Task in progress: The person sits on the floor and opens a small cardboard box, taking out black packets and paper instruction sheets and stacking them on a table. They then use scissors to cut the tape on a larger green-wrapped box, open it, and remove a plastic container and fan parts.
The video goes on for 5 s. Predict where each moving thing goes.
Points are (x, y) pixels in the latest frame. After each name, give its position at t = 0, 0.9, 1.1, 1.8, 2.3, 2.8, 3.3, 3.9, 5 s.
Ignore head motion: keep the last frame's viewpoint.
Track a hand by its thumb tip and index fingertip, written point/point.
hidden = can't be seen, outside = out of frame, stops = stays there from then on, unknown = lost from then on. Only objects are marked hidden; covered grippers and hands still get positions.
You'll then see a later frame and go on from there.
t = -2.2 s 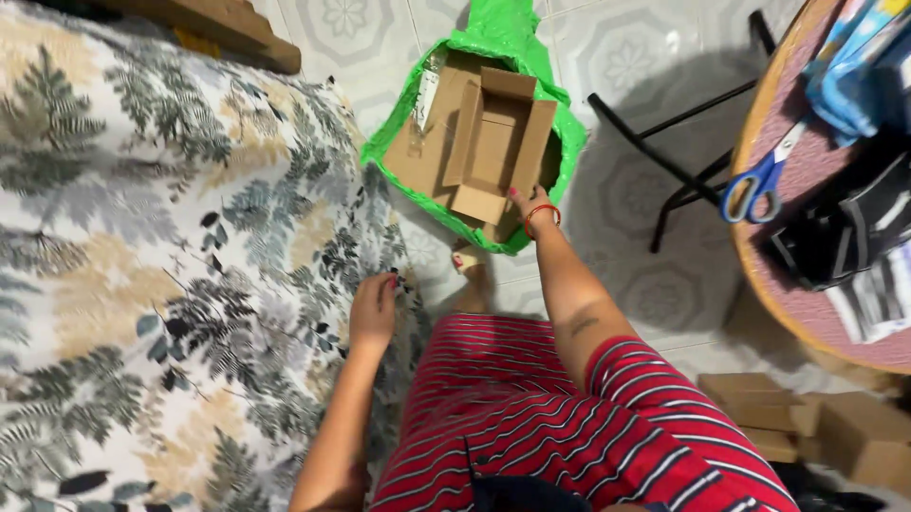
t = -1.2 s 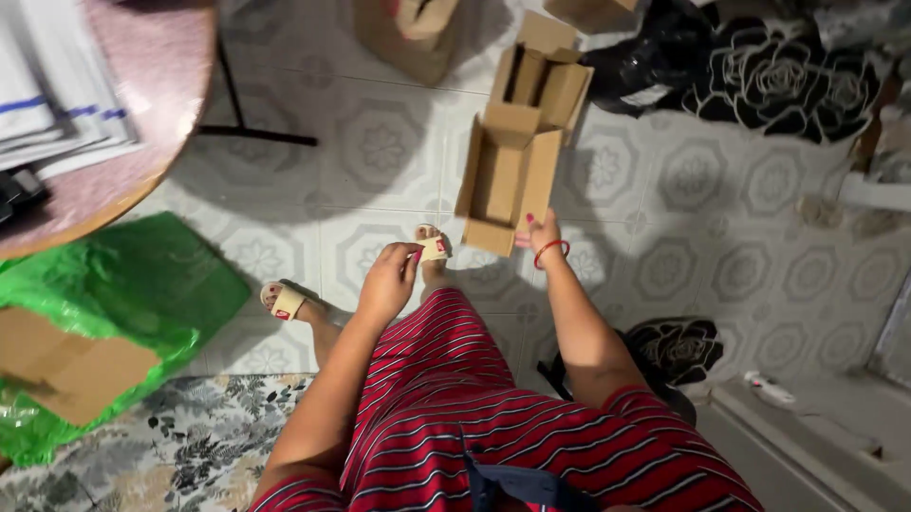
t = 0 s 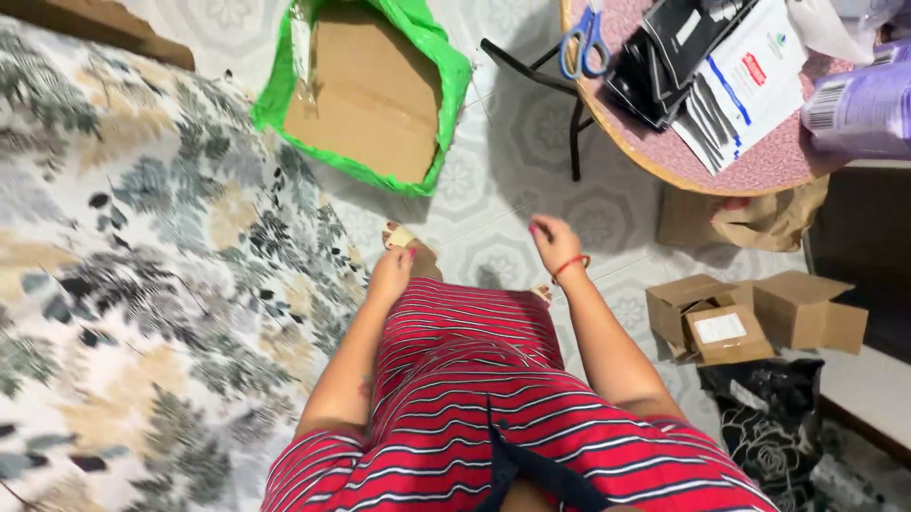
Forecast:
large taped cardboard box: (366, 92) (366, 92) (366, 92) (370, 104) (366, 105) (368, 106) (365, 107) (366, 111) (372, 119)
green plastic wrap: (444, 78) (444, 78) (444, 78) (446, 70) (454, 73) (451, 72) (447, 80) (446, 86) (452, 95)
blue-handled scissors: (585, 40) (533, 129) (454, 156) (448, 130) (432, 145) (461, 147) (455, 164) (449, 170) (472, 147)
left hand: (416, 244)/(410, 250) (424, 220)/(423, 218) (422, 196)/(419, 193) (433, 165)/(412, 139) (425, 178)/(417, 171) (441, 163)/(434, 154) (439, 165)/(426, 155) (439, 187)/(425, 185) (416, 209)/(417, 194)
right hand: (529, 221)/(531, 207) (550, 148)/(550, 130) (497, 169)/(484, 150) (467, 141)/(465, 116) (422, 146)/(435, 126) (461, 151)/(475, 136) (453, 167)/(463, 146) (443, 171)/(454, 147) (473, 145)/(488, 131)

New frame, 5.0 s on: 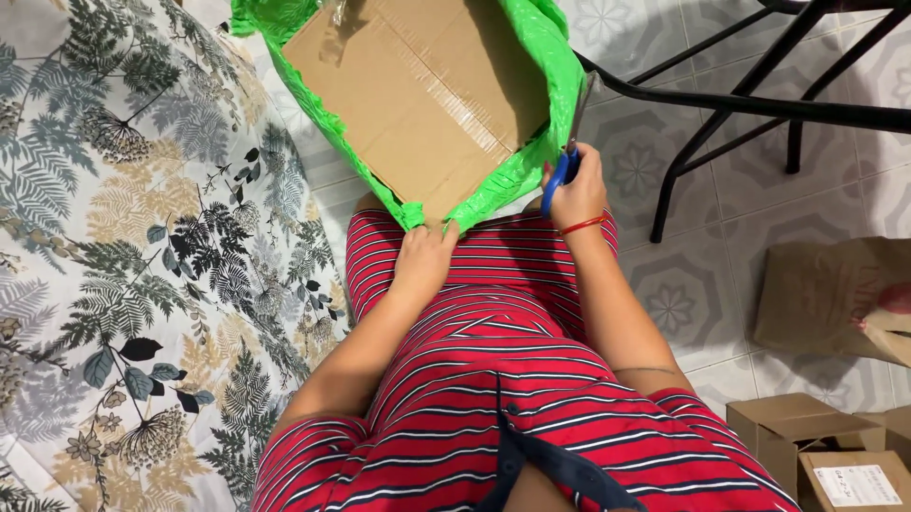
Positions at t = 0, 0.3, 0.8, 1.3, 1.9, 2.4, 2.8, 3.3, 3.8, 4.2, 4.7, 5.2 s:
large taped cardboard box: (416, 88) (422, 82) (426, 78) (502, 46) (501, 58) (494, 71) (483, 71) stops
green plastic wrap: (552, 68) (564, 68) (574, 97) (645, 6) (647, 37) (637, 39) (630, 24) (629, 26) (637, 25) (632, 28) (628, 23) (623, 18)
blue-handled scissors: (568, 154) (506, 198) (531, 177) (645, 73) (516, 176) (507, 176) (490, 157) (472, 136) (480, 188) (489, 127) (447, 126) (447, 136)
left hand: (445, 245)/(450, 224) (441, 242)/(443, 222) (368, 189)/(367, 184) (515, 207)/(529, 185) (422, 191)/(430, 185) (418, 193)/(421, 180) (424, 176)/(421, 170) (420, 181)/(419, 173) (385, 193)/(395, 182) (420, 180)/(420, 176) (417, 172)/(430, 154) (415, 175)/(426, 156)
right hand: (549, 164)/(577, 146) (489, 207)/(505, 172) (509, 186)/(534, 166) (614, 81)/(651, 56) (504, 200)/(518, 167) (539, 179)/(511, 164) (480, 180)/(475, 168) (474, 194)/(470, 185) (492, 198)/(488, 188) (480, 188)/(466, 177) (452, 188)/(439, 181) (455, 190)/(449, 182)

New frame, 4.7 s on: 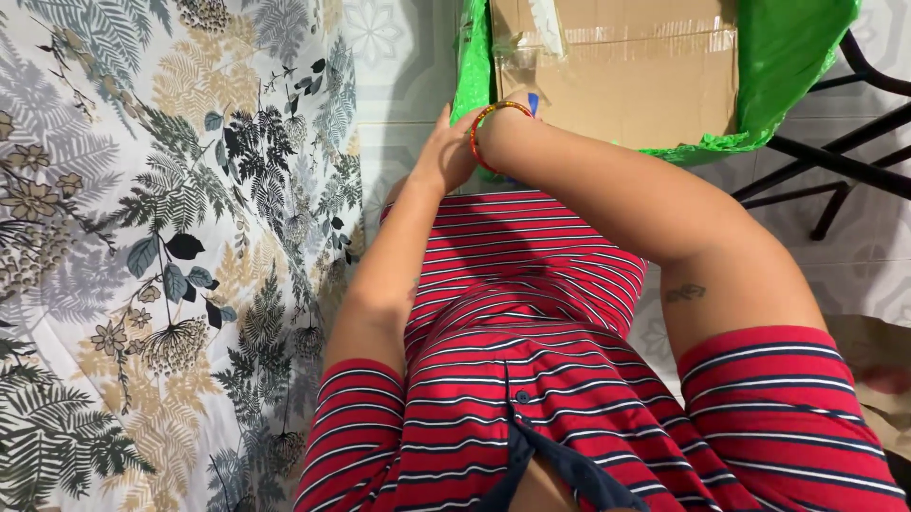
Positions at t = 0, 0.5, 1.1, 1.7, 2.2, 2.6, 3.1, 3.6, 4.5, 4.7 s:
large taped cardboard box: (615, 60) (615, 60) (615, 60) (615, 60) (617, 76) (596, 91) (631, 90) (631, 90) (631, 90) (599, 83)
green plastic wrap: (786, 54) (788, 48) (786, 57) (769, 86) (764, 103) (478, 15) outside outside outside outside
blue-handled scissors: (531, 104) (523, 114) (509, 153) (541, 239) (651, 189) (638, 204) (641, 258) (869, 292) outside outside
left hand: (482, 142)/(500, 128) (480, 144)/(497, 128) (461, 153)/(469, 153) (434, 158)/(446, 157) (450, 128)/(448, 97) (409, 131)/(406, 104) (420, 127)/(428, 99) (750, 208)/(780, 194) (554, 32)/outside (481, 49)/outside
right hand: (517, 169)/(503, 158) (514, 171)/(507, 162) (502, 187)/(504, 180) (560, 252)/(555, 223) (636, 175)/(674, 176) (643, 188)/(660, 193) (626, 232)/(675, 234) (812, 323)/(896, 317) unknown

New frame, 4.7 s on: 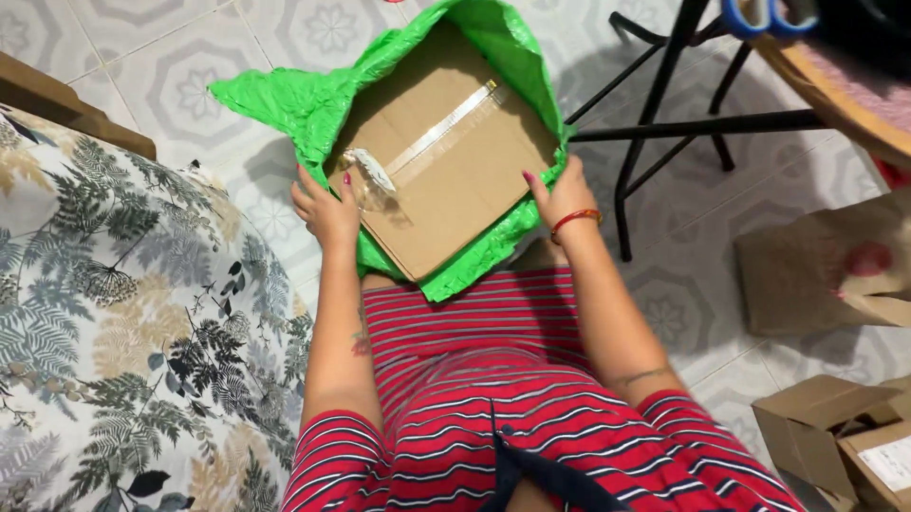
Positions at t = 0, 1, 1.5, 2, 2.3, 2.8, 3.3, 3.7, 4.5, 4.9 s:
large taped cardboard box: (441, 154) (440, 176) (443, 174) (454, 178) (455, 169) (418, 199) (414, 209) (416, 211) (408, 211) (410, 218)
green plastic wrap: (316, 107) (394, 66) (379, 83) (351, 117) (351, 122) (315, 128) (328, 116) (321, 119) (348, 112) (357, 111)
left hand: (349, 175)/(297, 156) (294, 138)/(293, 122) (300, 148)/(301, 126) (323, 203)/(294, 194) (352, 219)/(315, 214) (301, 248)/(284, 217) (275, 173)/(262, 160) (261, 175)/(259, 162) (273, 160)/(282, 155) (283, 154)/(289, 146)
right hand: (528, 169)/(572, 149) (566, 143)/(563, 141) (590, 161)/(600, 134) (543, 202)/(521, 157) (494, 172)/(492, 143) (429, 99)/(420, 48) (453, 119)/(443, 81) (438, 92)/(421, 69) (444, 94)/(433, 79) (448, 88)/(439, 76)

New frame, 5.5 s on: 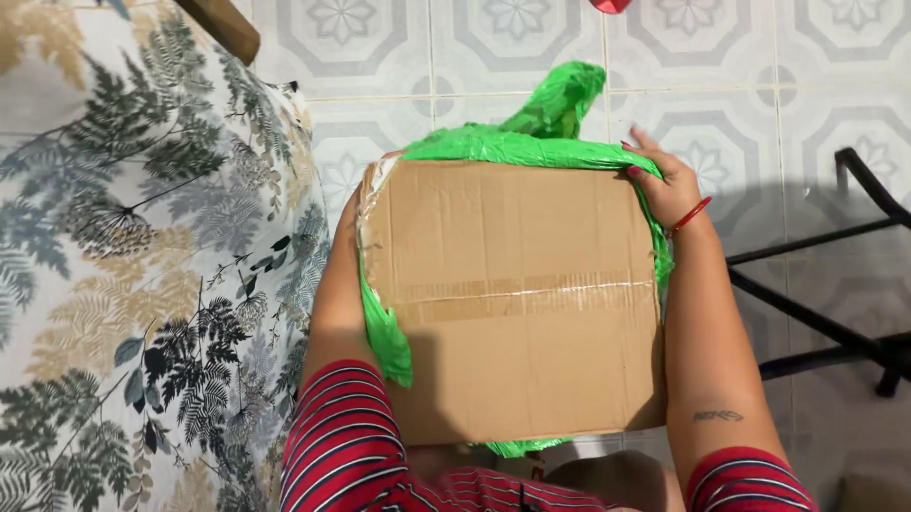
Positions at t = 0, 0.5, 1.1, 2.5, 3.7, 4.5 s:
large taped cardboard box: (512, 299) (524, 294) (517, 294) (512, 283) (495, 259) (505, 235)
green plastic wrap: (524, 145) (519, 140) (496, 132) (348, 272) stops
blue-handled scissors: hidden hidden hidden hidden outside (728, 420)
left hand: (398, 153)/(417, 138) (380, 147)/(381, 135) (226, 226)/(279, 220) (370, 251)/(387, 243) (576, 305)/(575, 261) (563, 352)/(562, 307)
right hand: (629, 171)/(627, 152) (621, 136)/(620, 148) (593, 143)/(578, 143) (595, 316)/(669, 292) outside (761, 466)/(732, 398)

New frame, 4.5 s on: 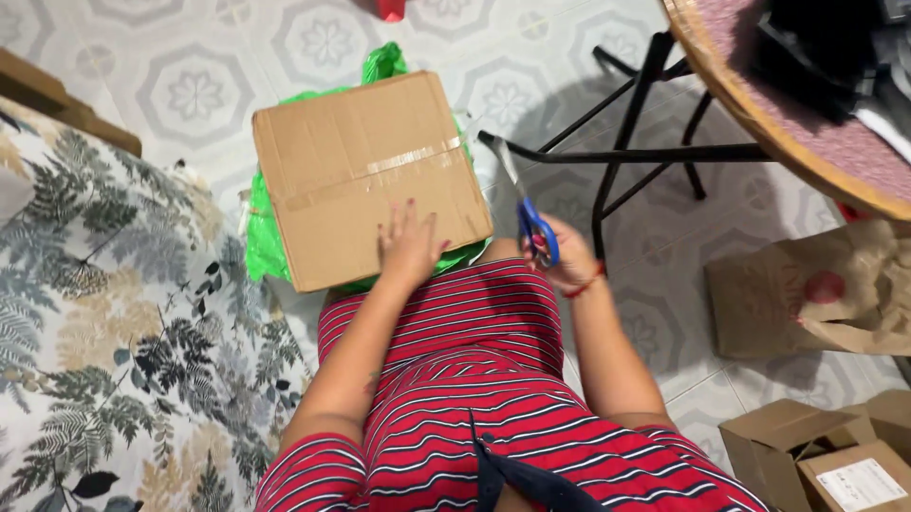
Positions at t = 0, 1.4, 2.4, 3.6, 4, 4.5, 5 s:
large taped cardboard box: (370, 181) (338, 197) (340, 204) (341, 206) (351, 202) (356, 198) (361, 190)
blue-handled scissors: (528, 216) (455, 249) (521, 264) (471, 223) (478, 210) (433, 216) (443, 202)
left hand: (445, 241)/(432, 212) (429, 256)/(423, 248) (420, 291)/(418, 277) (430, 248)/(428, 247) (437, 252)/(431, 254) (434, 264)/(425, 271) (432, 272)/(424, 279)
right hand: (549, 229)/(530, 205) (465, 251)/(440, 252) (524, 258)/(497, 260) (473, 232)/(464, 237) (477, 219)/(473, 223) (436, 213)/(434, 227) (436, 203)/(443, 213)

